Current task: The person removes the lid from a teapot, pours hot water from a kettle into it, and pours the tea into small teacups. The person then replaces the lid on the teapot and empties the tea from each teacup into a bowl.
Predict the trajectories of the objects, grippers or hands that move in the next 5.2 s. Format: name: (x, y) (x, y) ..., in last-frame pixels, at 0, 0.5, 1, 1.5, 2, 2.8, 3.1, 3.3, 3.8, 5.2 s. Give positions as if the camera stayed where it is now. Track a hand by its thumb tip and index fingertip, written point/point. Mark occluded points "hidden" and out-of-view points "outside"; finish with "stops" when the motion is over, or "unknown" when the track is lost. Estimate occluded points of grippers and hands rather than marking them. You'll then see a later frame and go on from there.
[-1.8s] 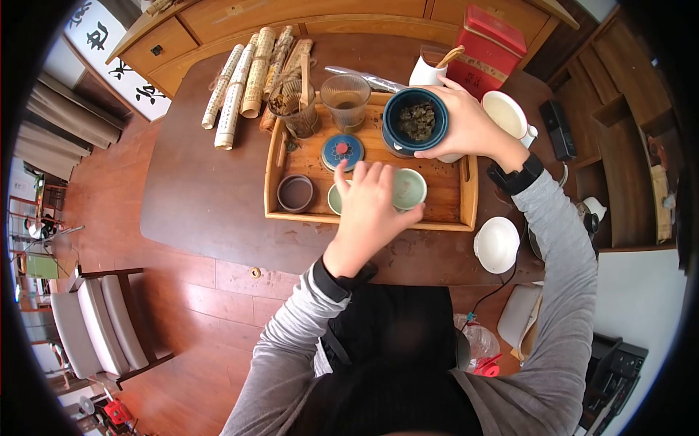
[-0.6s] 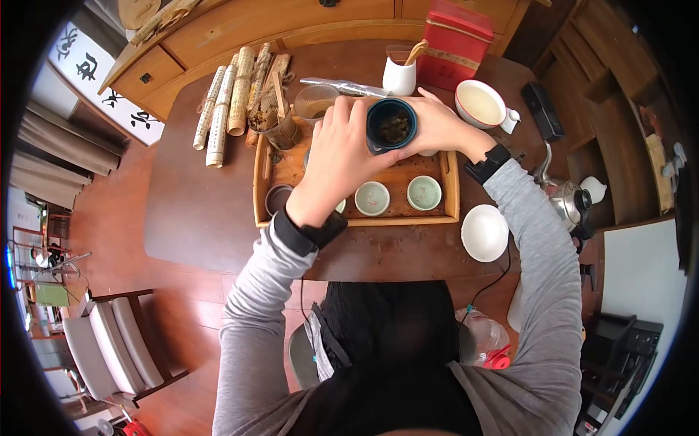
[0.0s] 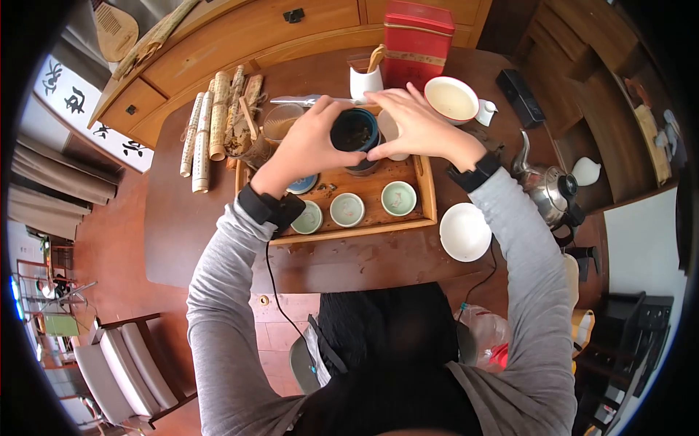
blue teapot infuser with tea leaves: (354, 130) (350, 127) (353, 134) (355, 135) (350, 136) (347, 142) stops
blue teapot lid with red knob: (303, 181) (303, 181) (303, 181) (303, 181) (303, 181) (300, 175) (300, 175) (295, 170) (328, 137) (351, 140)
left hand: (357, 154)/(353, 108) (362, 149)/(350, 108) (357, 156)/(356, 110) (364, 162)/(368, 108) (360, 159)/(348, 112) (296, 183)/(295, 163) (296, 181)/(294, 169) (291, 175)/(290, 164) (327, 135)/(313, 131) (354, 166)/(356, 116)
right hand: (371, 157)/(366, 94) (453, 225)/(456, 173) (483, 242)/(493, 207) (477, 245)/(487, 214) (475, 246)/(484, 214) (480, 245)/(489, 213) (482, 245)/(492, 213) (482, 245)/(492, 213) (480, 249)/(490, 217) (480, 251)/(489, 222)

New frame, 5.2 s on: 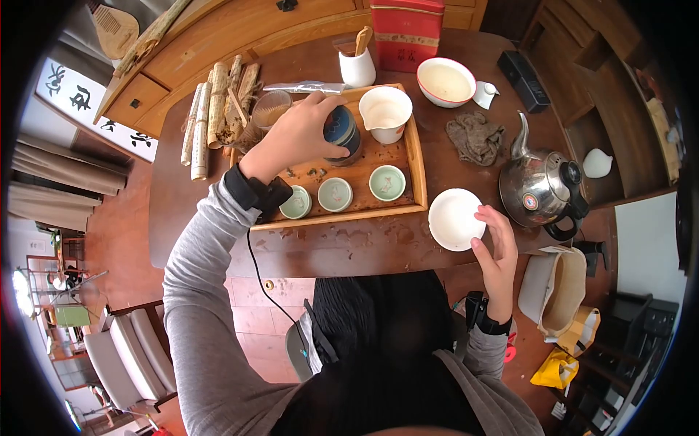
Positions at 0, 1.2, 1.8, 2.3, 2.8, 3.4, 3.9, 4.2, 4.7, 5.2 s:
blue teapot lid with red knob: (336, 124) (313, 112) stops
pale green teacup: (387, 183) (387, 183) (383, 191) (441, 219) (483, 231) (482, 224) (479, 226) (480, 222) (381, 194) (386, 186)
pale green teacup: (334, 194) (334, 194) (338, 193) (387, 211) (436, 215) (446, 204) (422, 203) (375, 191) (352, 190) (351, 190)
left hand: (339, 150)/(341, 100) (346, 206)/(325, 168) (344, 207)/(327, 177) (392, 233)/(386, 190) (433, 238)/(442, 195) (432, 223)/(462, 196) (406, 218)/(442, 191) (385, 207)/(371, 173) (358, 205)/(340, 172) (304, 213)/(286, 185)
right hand: (472, 241)/(482, 210) (370, 207)/(377, 171) (376, 206)/(380, 167) (427, 237)/(441, 191) (466, 245)/(486, 204) (470, 239)/(492, 200) (472, 245)/(475, 200) (466, 238)/(484, 197) (375, 211)/(379, 168) (381, 200)/(385, 164)

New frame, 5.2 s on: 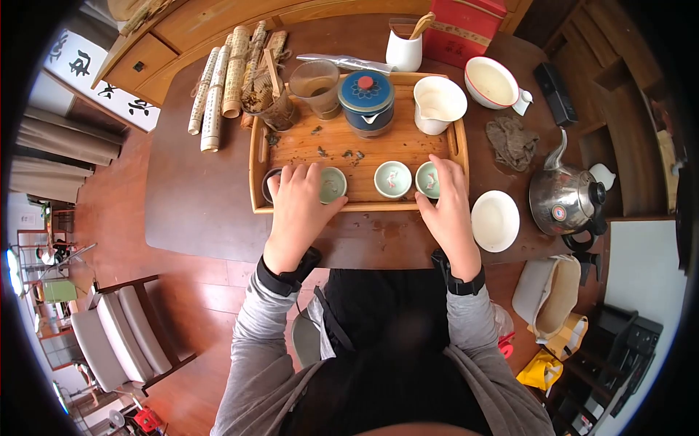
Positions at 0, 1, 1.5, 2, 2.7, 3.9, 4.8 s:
pale green teacup: (330, 185) (464, 225) (521, 225) (516, 220) (527, 224) (443, 219) (329, 183)
dark brown teacup: (272, 186) (279, 185) (283, 184) (416, 185) hidden (297, 178) (264, 186)
left hand: (337, 199)/(321, 165) (336, 199)/(307, 158) (294, 198)/(277, 166) (421, 208)/(421, 157) (488, 213)/(519, 199) (304, 195)/(295, 157) (332, 205)/(323, 166)
right hand: (422, 193)/(433, 157) (479, 236)/(468, 213) (533, 237)/(527, 217) (519, 234)/(531, 212) (527, 241)/(544, 218) (451, 241)/(465, 204) (348, 177)/(352, 160)

